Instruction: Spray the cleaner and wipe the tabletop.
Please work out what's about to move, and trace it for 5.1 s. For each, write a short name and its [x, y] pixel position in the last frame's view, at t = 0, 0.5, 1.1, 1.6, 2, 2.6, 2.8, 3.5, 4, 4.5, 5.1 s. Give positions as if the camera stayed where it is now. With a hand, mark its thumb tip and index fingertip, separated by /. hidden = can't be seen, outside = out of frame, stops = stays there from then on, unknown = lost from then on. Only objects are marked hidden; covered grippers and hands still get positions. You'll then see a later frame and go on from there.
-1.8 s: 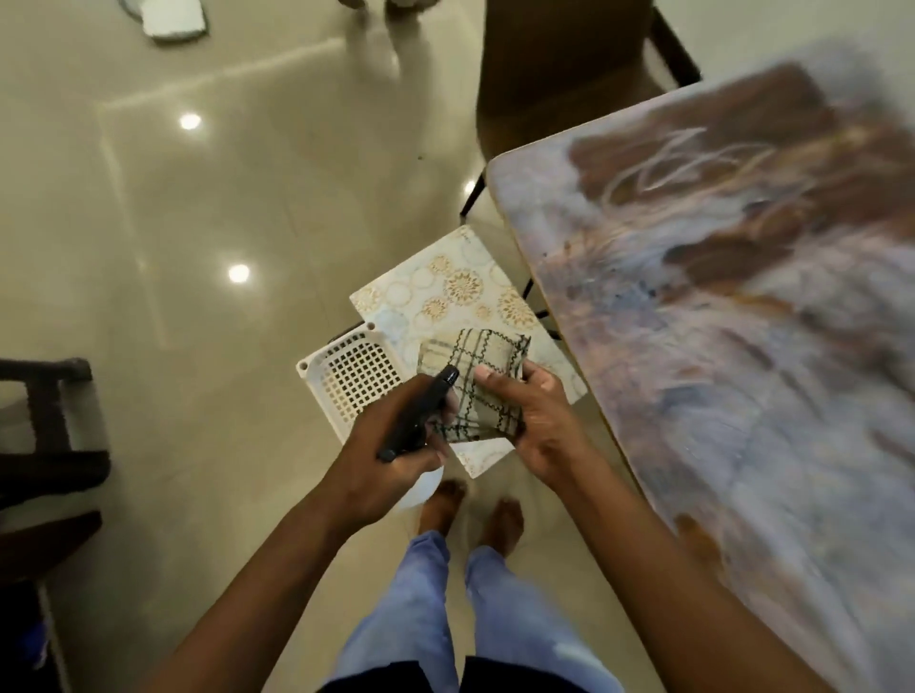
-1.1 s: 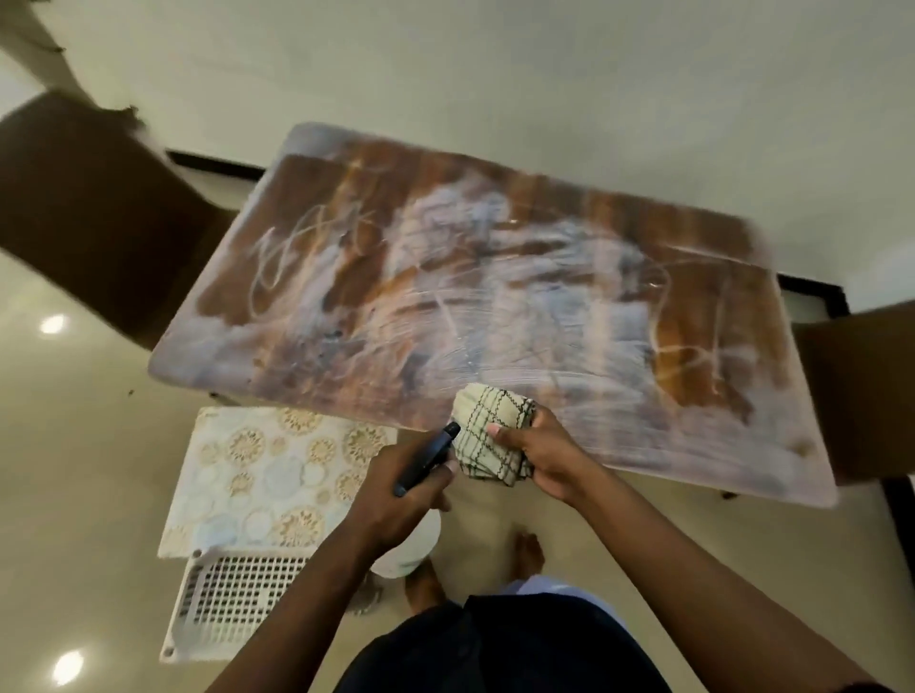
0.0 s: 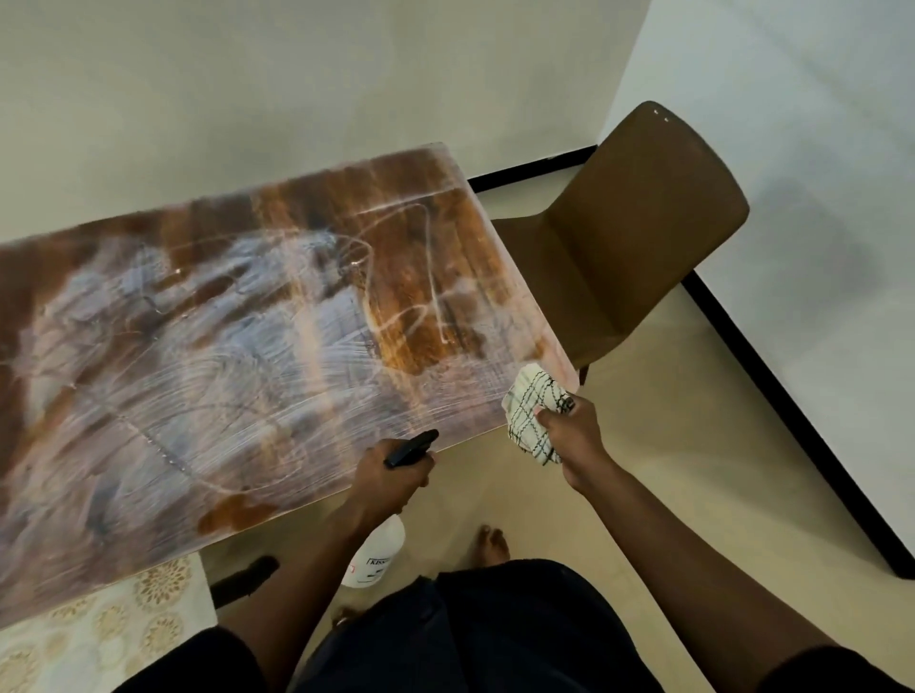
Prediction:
white spray bottle with black nozzle: [377, 543] [426, 508] [446, 486] [401, 520] [375, 556] [332, 608] [308, 608] [270, 569] [270, 553] [342, 523] [412, 476]
folded checked cloth: [535, 412] [579, 416] [584, 411] [553, 411] [520, 414] [467, 415] [454, 397] [423, 409] [417, 416] [500, 385] [511, 366]
left hand: [427, 455]/[427, 469] [472, 433]/[473, 444] [493, 420]/[490, 425] [443, 440]/[438, 450] [403, 461]/[404, 482] [349, 504]/[349, 523] [334, 504]/[337, 505] [318, 477]/[330, 469] [329, 469]/[338, 478] [387, 435]/[390, 449] [442, 394]/[447, 402]
right hand: [538, 419]/[531, 400] [588, 422]/[579, 405] [593, 417]/[586, 400] [564, 413]/[558, 397] [530, 417]/[521, 401] [478, 417]/[464, 407] [467, 405]/[458, 391] [393, 448]/[407, 396] [381, 450]/[403, 402] [459, 407]/[485, 373] [489, 398]/[495, 357]

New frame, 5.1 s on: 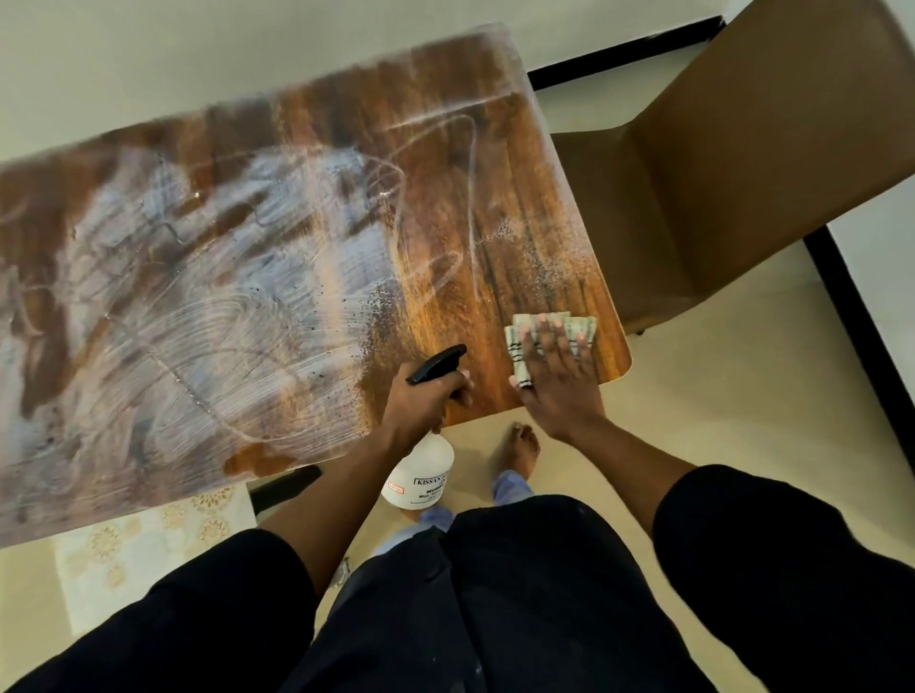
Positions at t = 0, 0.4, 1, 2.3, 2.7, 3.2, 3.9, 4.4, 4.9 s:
white spray bottle with black nozzle: [420, 463] [420, 465] [408, 486] [306, 519] [298, 507] [308, 504] [342, 494] [407, 447] [461, 400]
folded checked cloth: [549, 342] [570, 334] [477, 354] [408, 339] [383, 404] [464, 387] [541, 385] [593, 356] [558, 257]
left hand: [462, 374]/[467, 384] [457, 373]/[461, 384] [427, 392]/[433, 403] [325, 423]/[324, 420] [319, 416]/[326, 420] [332, 414]/[341, 428] [383, 408]/[388, 417] [451, 362]/[454, 375] [479, 315]/[491, 326]
right hand: [518, 377]/[532, 328] [528, 369]/[549, 322] [474, 401]/[459, 352] [378, 385]/[388, 332] [379, 454]/[371, 406] [431, 427]/[450, 379] [508, 420]/[531, 376] [551, 388]/[576, 342] [537, 294]/[539, 247]

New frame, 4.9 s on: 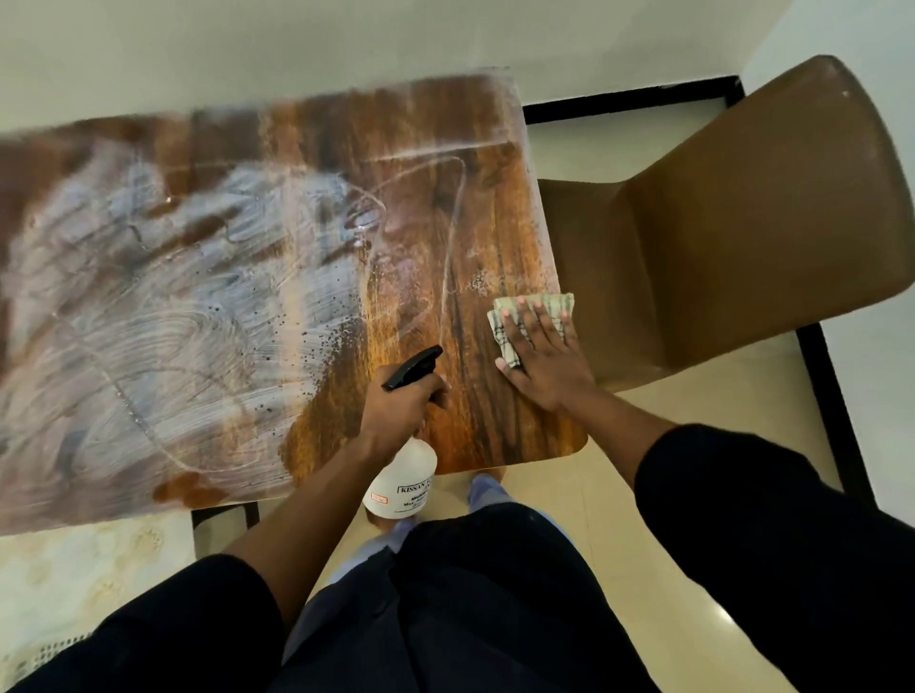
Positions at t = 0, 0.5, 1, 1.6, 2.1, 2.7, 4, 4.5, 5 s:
white spray bottle with black nozzle: [402, 470] [415, 457] [422, 428] [429, 422] [418, 434] [404, 436] [337, 424] [372, 380] [407, 350]
folded checked cloth: [529, 323] [530, 333] [553, 269] [564, 368] [539, 254] [514, 384] [456, 306] [456, 282] [522, 276]
left hand: [434, 380]/[445, 394] [435, 367]/[446, 376] [450, 341]/[457, 353] [463, 336]/[469, 345] [441, 344]/[449, 355] [433, 349]/[441, 363] [376, 339]/[383, 354] [405, 299]/[414, 296] [437, 275]/[447, 273]
right hand: [503, 357]/[511, 308] [505, 374]/[513, 326] [521, 301]/[541, 258] [538, 405]/[553, 361] [515, 290]/[526, 245] [493, 432]/[498, 386] [424, 337]/[447, 296] [436, 324]/[441, 281] [496, 313]/[513, 270]

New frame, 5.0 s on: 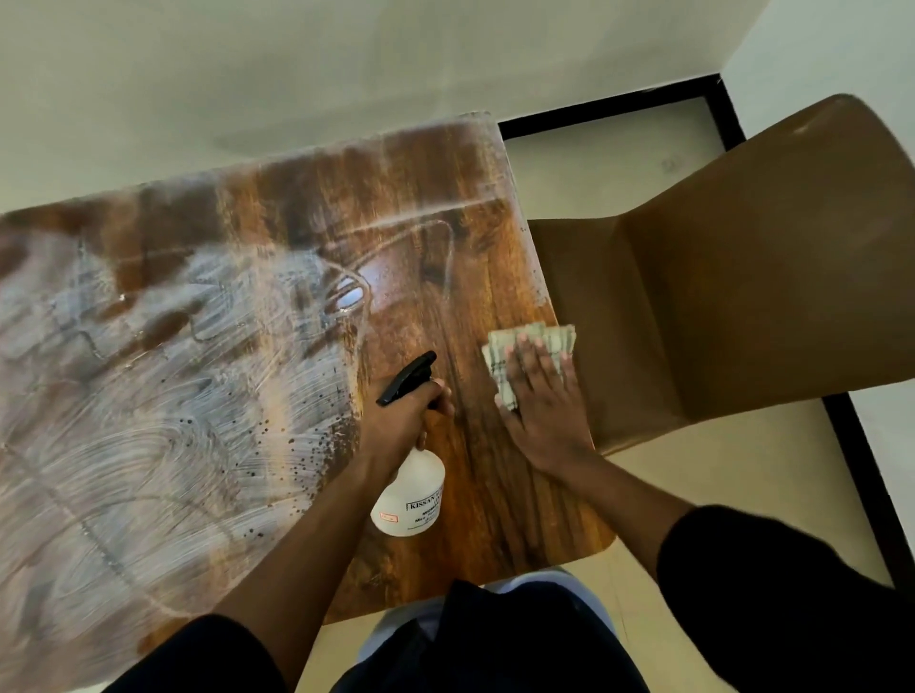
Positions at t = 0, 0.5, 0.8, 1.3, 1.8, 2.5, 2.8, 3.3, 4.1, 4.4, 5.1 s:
white spray bottle with black nozzle: [410, 483] [456, 457] [460, 467] [453, 416] [431, 373] [429, 332] [424, 323] [413, 311] [404, 299] [383, 304] [360, 342]
folded checked cloth: [526, 357] [535, 296] [561, 386] [515, 230] [534, 292] [513, 235] [510, 232] [484, 138] [478, 120] [414, 123] [483, 117]
left hand: [435, 382]/[447, 388] [476, 360]/[484, 376] [476, 369]/[484, 383] [462, 319]/[473, 333] [444, 285]/[455, 298] [439, 245]/[449, 254] [437, 238]/[444, 246] [421, 225]/[429, 232] [411, 215]/[419, 221] [387, 218]/[393, 216] [359, 254]/[368, 260]
right hand: [502, 401]/[516, 350] [513, 339]/[523, 291] [540, 430]/[551, 381] [496, 268]/[506, 222] [511, 322]/[528, 283] [489, 272]/[504, 232] [492, 271]/[502, 229] [461, 175]/[473, 134] [453, 153]/[467, 112] [388, 159]/[398, 118] [456, 147]/[469, 107]

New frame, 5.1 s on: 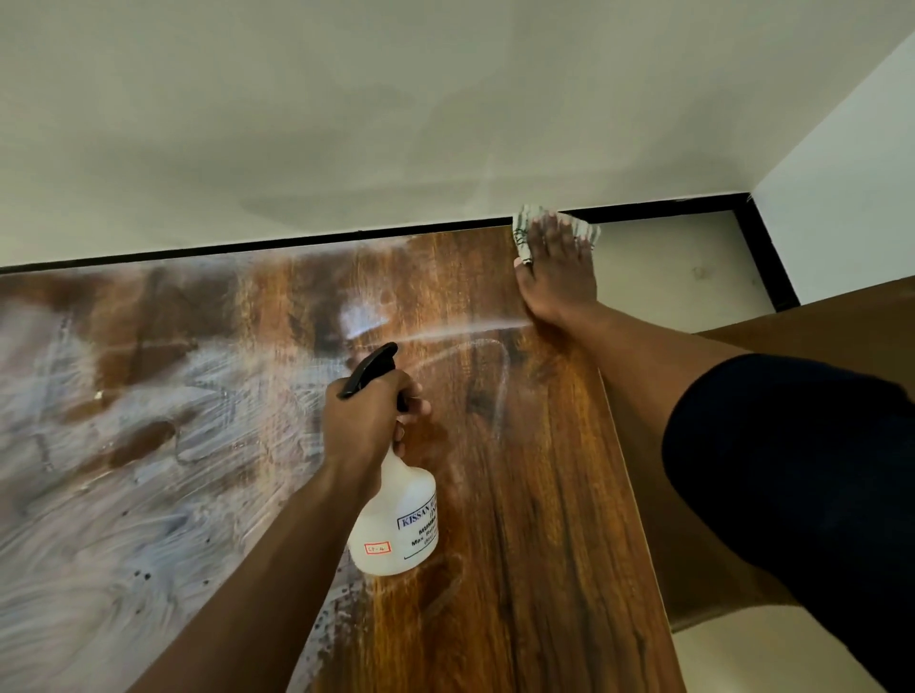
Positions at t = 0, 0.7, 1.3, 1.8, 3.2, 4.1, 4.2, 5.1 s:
white spray bottle with black nozzle: [395, 507] [428, 557] [404, 587] [355, 607] [261, 482] [176, 465] [164, 474] [142, 526]
folded checked cloth: [553, 233] [553, 276] [479, 383] [478, 385] [477, 244] [455, 246] [425, 247] [367, 270]
left hand: [405, 388]/[416, 397] [437, 426]/[452, 433] [408, 452]/[421, 464] [376, 466]/[388, 448] [274, 363]/[275, 332] [183, 352]/[181, 352] [169, 357]/[164, 349] [155, 396]/[144, 384]
right hand: [520, 261]/[537, 220] [524, 310]/[538, 265] [475, 440]/[465, 382] [450, 440]/[460, 379] [439, 267]/[467, 232] [416, 264]/[449, 232] [379, 264]/[412, 231] [330, 300]/[356, 259]

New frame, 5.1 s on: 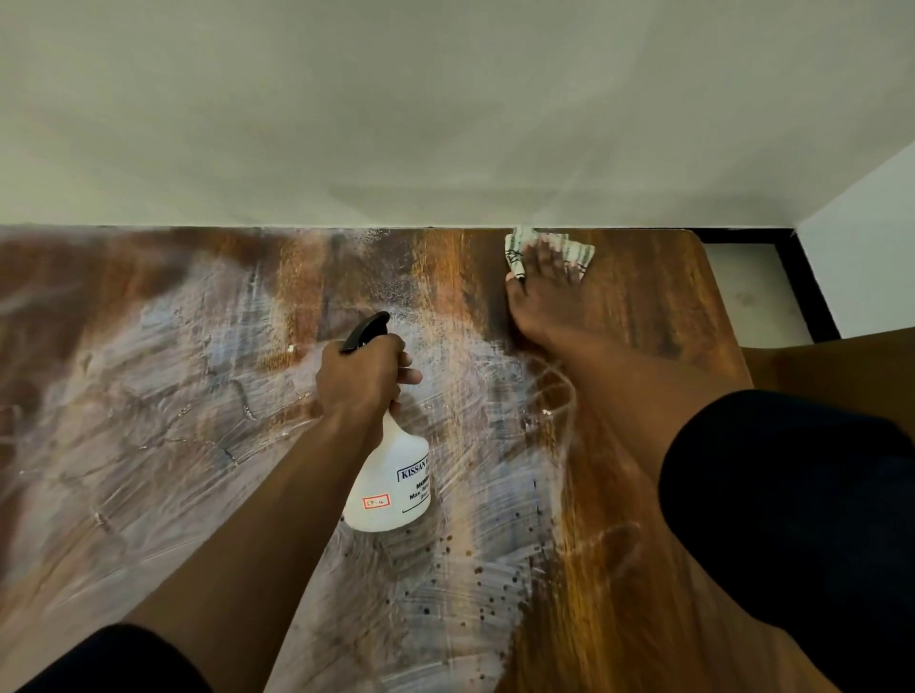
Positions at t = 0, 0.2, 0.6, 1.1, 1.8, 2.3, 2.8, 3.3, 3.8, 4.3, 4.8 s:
white spray bottle with black nozzle: [389, 466] [398, 495] [456, 554] [474, 604] [415, 579] [304, 535] [236, 477] [202, 426] [172, 451] [138, 487] [132, 570]
folded checked cloth: [548, 254] [479, 306] [605, 335] [505, 396] [579, 329] [396, 326] [453, 267] [371, 243] [262, 244] [328, 250] [180, 341]
left hand: [395, 347]/[398, 333] [402, 370]/[407, 364] [460, 422]/[468, 429] [459, 451]/[472, 446] [406, 438]/[418, 446] [312, 403]/[323, 395] [246, 350]/[240, 342] [211, 308]/[220, 314] [179, 335]/[166, 323] [141, 368]/[135, 358] [109, 439]/[125, 440]
right hand: [511, 278]/[532, 243] [452, 346]/[463, 300] [578, 367]/[592, 323] [479, 447]/[486, 387] [531, 357]/[559, 314] [380, 371]/[385, 320] [410, 289]/[442, 253] [347, 271]/[365, 234] [224, 274]/[246, 228] [298, 282]/[318, 238] [163, 397]/[171, 341]

